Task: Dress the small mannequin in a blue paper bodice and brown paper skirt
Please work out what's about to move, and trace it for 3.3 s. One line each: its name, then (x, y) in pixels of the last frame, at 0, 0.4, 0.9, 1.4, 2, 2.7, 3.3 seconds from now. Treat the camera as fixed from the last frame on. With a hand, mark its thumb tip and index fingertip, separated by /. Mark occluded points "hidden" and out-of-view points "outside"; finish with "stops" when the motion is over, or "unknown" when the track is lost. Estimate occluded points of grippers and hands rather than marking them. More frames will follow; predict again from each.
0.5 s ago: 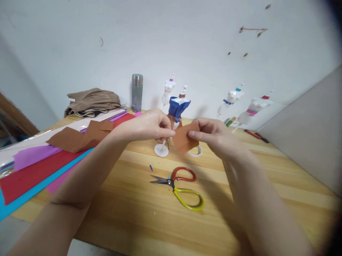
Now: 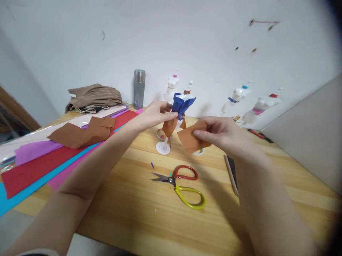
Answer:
rectangular piece of brown paper: (193, 138) (187, 132) (186, 130) (186, 130) (189, 132) (202, 136) (185, 135)
right hand: (190, 134)/(194, 135) (187, 127)/(191, 128) (185, 125)/(192, 124) (187, 123)/(197, 123) (190, 125)/(199, 124) (192, 127)/(197, 127) (184, 122)/(190, 125)

